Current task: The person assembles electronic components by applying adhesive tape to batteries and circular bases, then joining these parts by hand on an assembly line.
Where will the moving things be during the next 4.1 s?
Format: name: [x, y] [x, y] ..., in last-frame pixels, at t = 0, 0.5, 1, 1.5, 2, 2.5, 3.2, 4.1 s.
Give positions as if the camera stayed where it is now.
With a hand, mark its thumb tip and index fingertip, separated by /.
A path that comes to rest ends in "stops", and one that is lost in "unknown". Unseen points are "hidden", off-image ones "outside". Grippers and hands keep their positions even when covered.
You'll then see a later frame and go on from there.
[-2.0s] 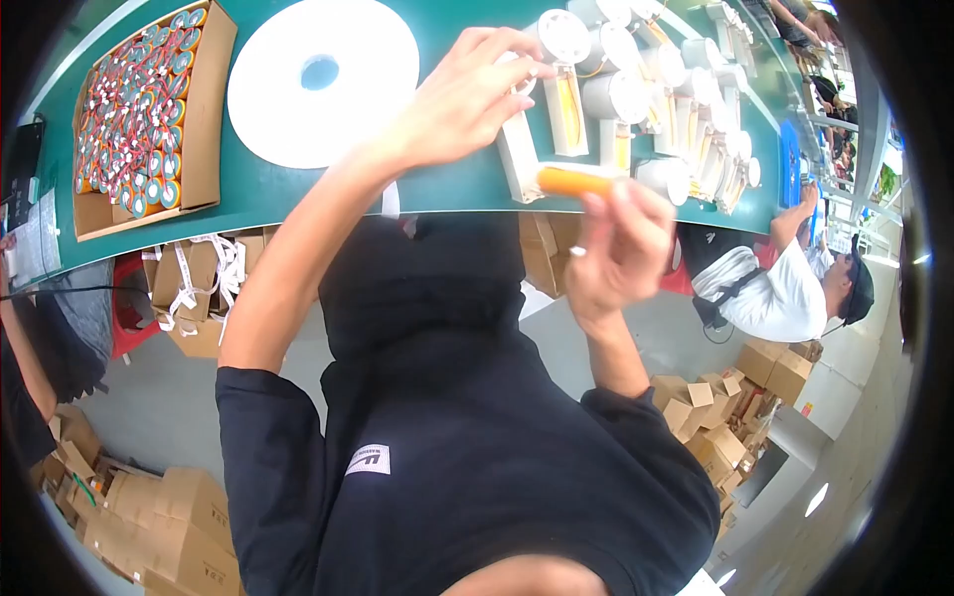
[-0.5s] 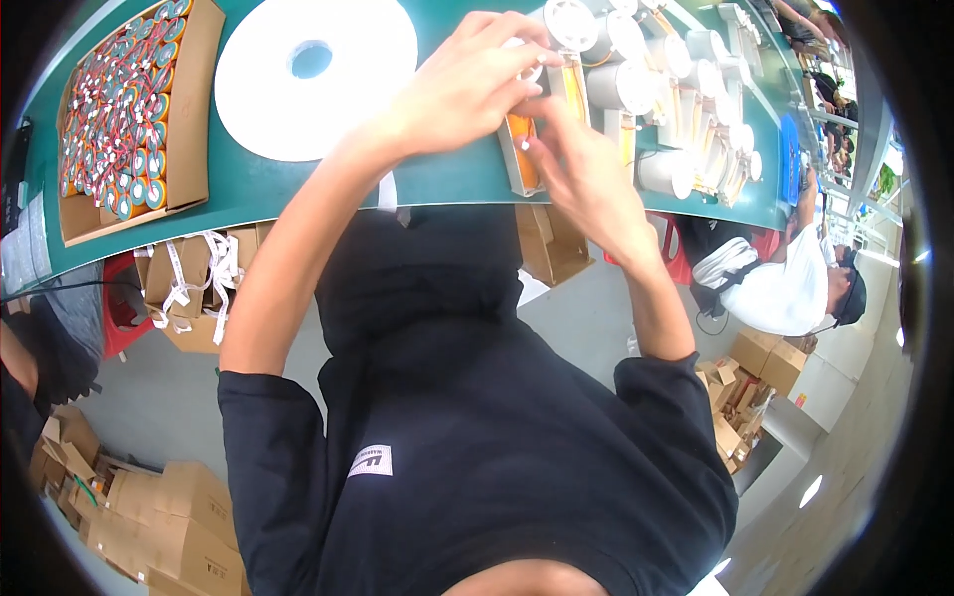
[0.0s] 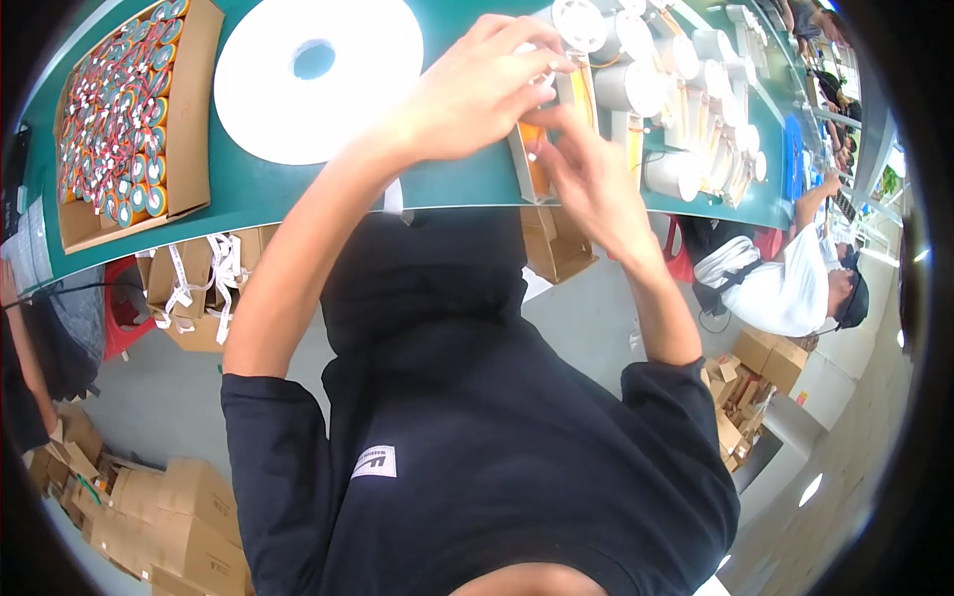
white handheld fan housing: [529, 127] [503, 108] [471, 103] [470, 114] [458, 126] [458, 150] outside outside
orange battery with wires: [534, 155] [527, 145] [519, 169] [512, 192] [511, 216] [495, 238] [558, 1] hidden
left hand: [543, 90]/[573, 71] [533, 71]/[559, 56] [534, 91]/outside [498, 140]/[514, 104] [513, 153]/[537, 124] [510, 177]/[534, 193] [485, 117]/[476, 12] [277, 280]/[265, 263]
right hand: [541, 144]/[536, 122] [524, 120]/[519, 95] [490, 201]/[542, 121] [474, 222]/[558, 153] [502, 260]/[532, 210] [512, 258]/[516, 237] [531, 25]/outside unknown

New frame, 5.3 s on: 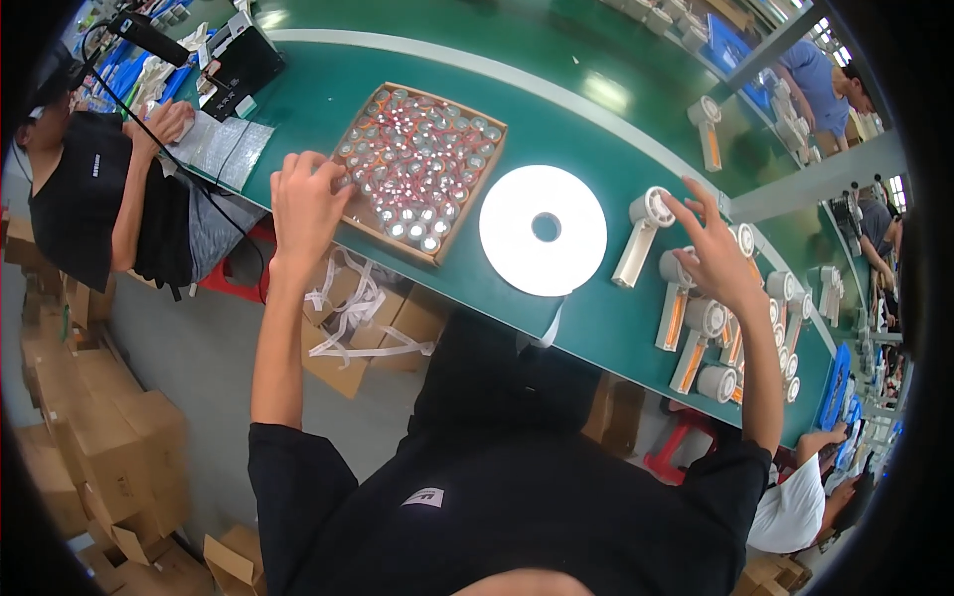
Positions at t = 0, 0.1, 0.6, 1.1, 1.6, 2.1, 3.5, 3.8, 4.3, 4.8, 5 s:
orange battery with wires: hidden hidden [376, 190] [537, 375] [593, 386] [616, 345] [624, 368] [628, 354] [651, 310] [650, 333] [650, 362]
large white tape roll: [544, 229] [544, 229] [544, 229] [544, 229] [538, 224] [548, 219] [561, 297] [568, 296] [567, 288] [559, 278] [566, 296]
left hand: [343, 185]/[339, 163] [343, 185]/[337, 164] [346, 198]/[304, 96] [537, 321]/[547, 304] [484, 273]/[533, 221] [519, 305]/[539, 241] [540, 374]/[555, 313] [555, 375]/[562, 309] [563, 352]/[569, 297] [574, 343]/[548, 284] [574, 361]/[556, 301]
right hand: [684, 256]/[665, 198] [684, 262]/[671, 203] [574, 300]/[591, 225] [538, 399]/[527, 356] [596, 392]/[597, 378] [617, 357]/[618, 321] [612, 378]/[629, 356] [619, 360]/[629, 340] [639, 316]/[648, 289] [633, 334]/[648, 321] [612, 349]/[653, 341]

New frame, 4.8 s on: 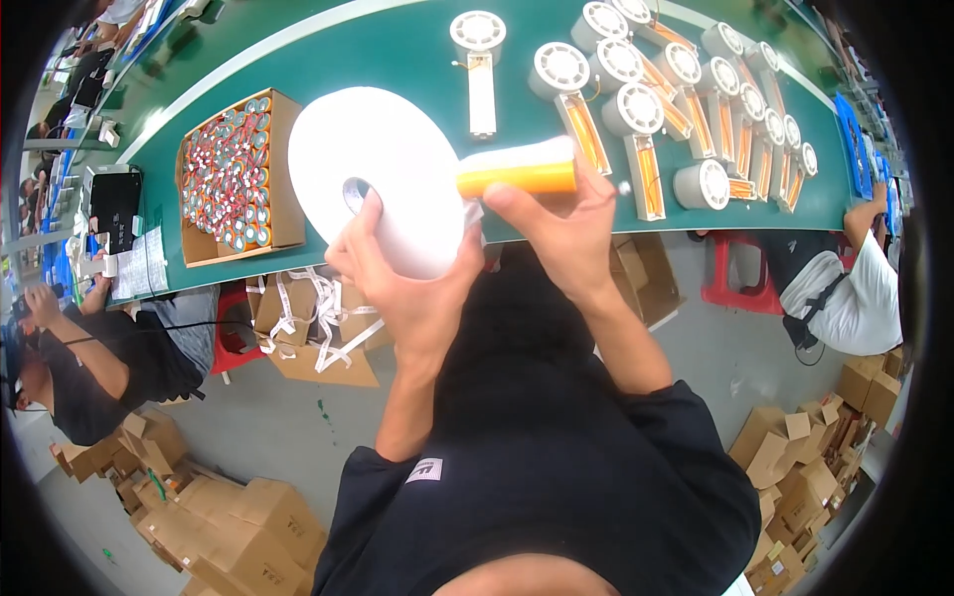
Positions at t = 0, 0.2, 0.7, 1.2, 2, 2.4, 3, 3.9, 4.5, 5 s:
white handheld fan housing: [480, 69] [480, 69] [480, 69] [480, 69] [503, 141] [506, 146] [506, 146] [512, 152] [513, 147] [521, 103]
orange battery with wires: [517, 174] [538, 211] [621, 95] [589, 135] [557, 161] [553, 175] [532, 177] [537, 181] [532, 167] [545, 128]
large white tape roll: [374, 185] [392, 197] [355, 163] [364, 157] stops
left hand: [466, 235]/[376, 196] [477, 255]/[392, 209] [429, 218]/[360, 169] [467, 92]/[445, 7] [500, 135]/[469, 82] [509, 129]/[473, 88] [506, 126]/[471, 91] [506, 133]/[473, 96] [509, 133]/[467, 99] [321, 192]/[307, 171]
right hand: [485, 190]/[509, 161] [472, 224]/[520, 182] [617, 85]/[595, 73] [573, 143]/[606, 103] [549, 170]/[553, 128] [548, 185]/[550, 147] [530, 176]/[517, 141] [565, 184]/[514, 152] [542, 191]/[550, 142] [536, 150]/[561, 123]

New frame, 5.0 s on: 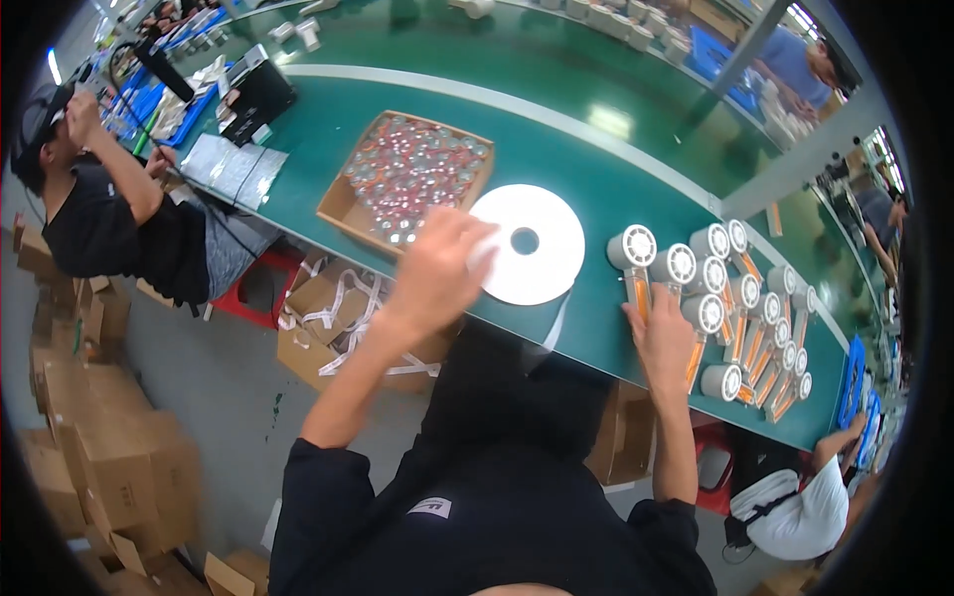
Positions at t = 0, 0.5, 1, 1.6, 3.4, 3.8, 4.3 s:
large white tape roll: [525, 243] [525, 243] [525, 243] [525, 243] [521, 213] [504, 207] [541, 280]
orange battery with wires: hidden hidden hidden [333, 194] [577, 335] [584, 386] [628, 360]
left hand: [490, 252]/[494, 231] [347, 195]/[345, 174] [350, 203]/[357, 182] [319, 196]/[310, 181] [493, 293]/[529, 234] [511, 287]/[503, 219] [530, 358]/[545, 300]
right hand: [627, 308]/[652, 298] [623, 329]/[640, 310] [611, 336]/[626, 317] [621, 330]/[634, 311] [576, 335]/[570, 315] [566, 400]/[585, 371] [616, 363]/[635, 332]

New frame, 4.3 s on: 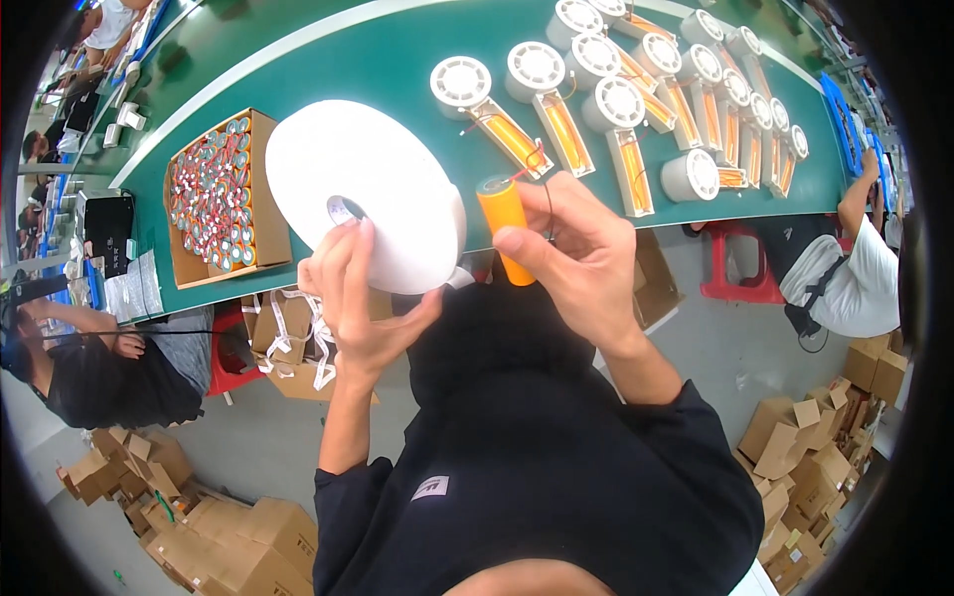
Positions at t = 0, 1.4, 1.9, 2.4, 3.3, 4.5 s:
large white tape roll: [362, 200] [388, 204] [372, 205] [381, 207] [335, 195] [351, 198]
orange battery with wires: [507, 231] [493, 177] [509, 201] [531, 207] [539, 42] [491, 209]
white handheld fan housing: [130, 116] [130, 116] [130, 116] [130, 116] [130, 116] [159, 94]
left hand: [422, 281]/[367, 223] [486, 260]/[418, 226] [470, 240]/[368, 215] [473, 250]/[383, 214] [409, 249]/[350, 204] [176, 91]/[156, 115]
right hand: [489, 246]/[496, 188] [481, 174]/[491, 150] [495, 217]/[536, 173] [489, 226]/[510, 189] [585, 39]/[492, 39] [485, 209]/[487, 190]

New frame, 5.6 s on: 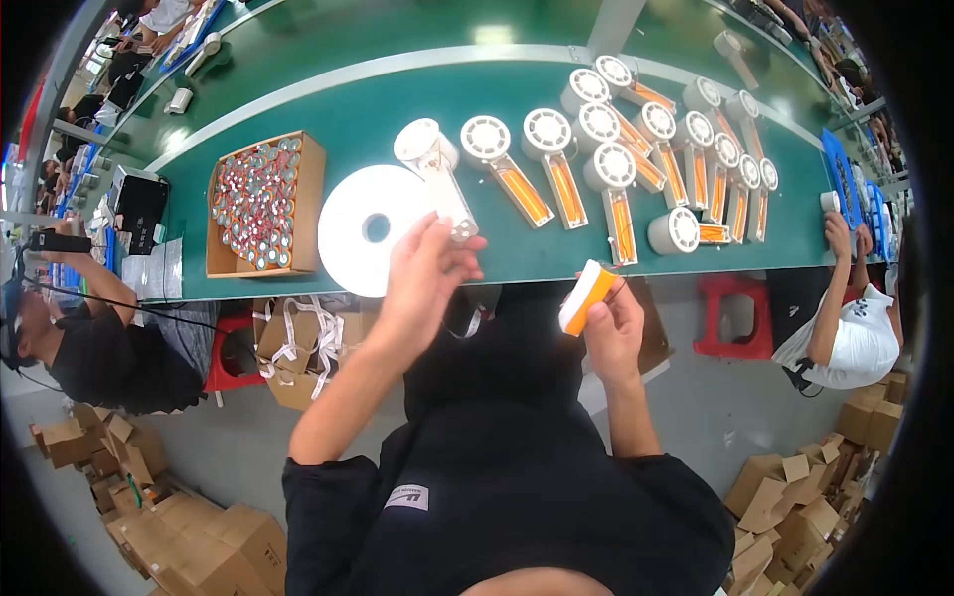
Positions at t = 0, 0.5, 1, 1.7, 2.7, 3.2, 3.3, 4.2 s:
orange battery with wires: [589, 298] [596, 300] [582, 282] [546, 253] [526, 248] [564, 275] [572, 282] [545, 270]
white handheld fan housing: [437, 176] [496, 209] [495, 226] [504, 227] [511, 224] stops
left hand: [445, 216]/[463, 222] [520, 276]/[506, 252] [510, 285]/[484, 251] [504, 202]/[484, 171] stops
right hand: [592, 305]/[580, 272] [601, 306]/[593, 272] [582, 289]/[581, 259] [538, 267]/[560, 224] [523, 264]/[523, 230] [565, 286]/[574, 269] [576, 299]/[595, 288] [560, 276]/[563, 258]

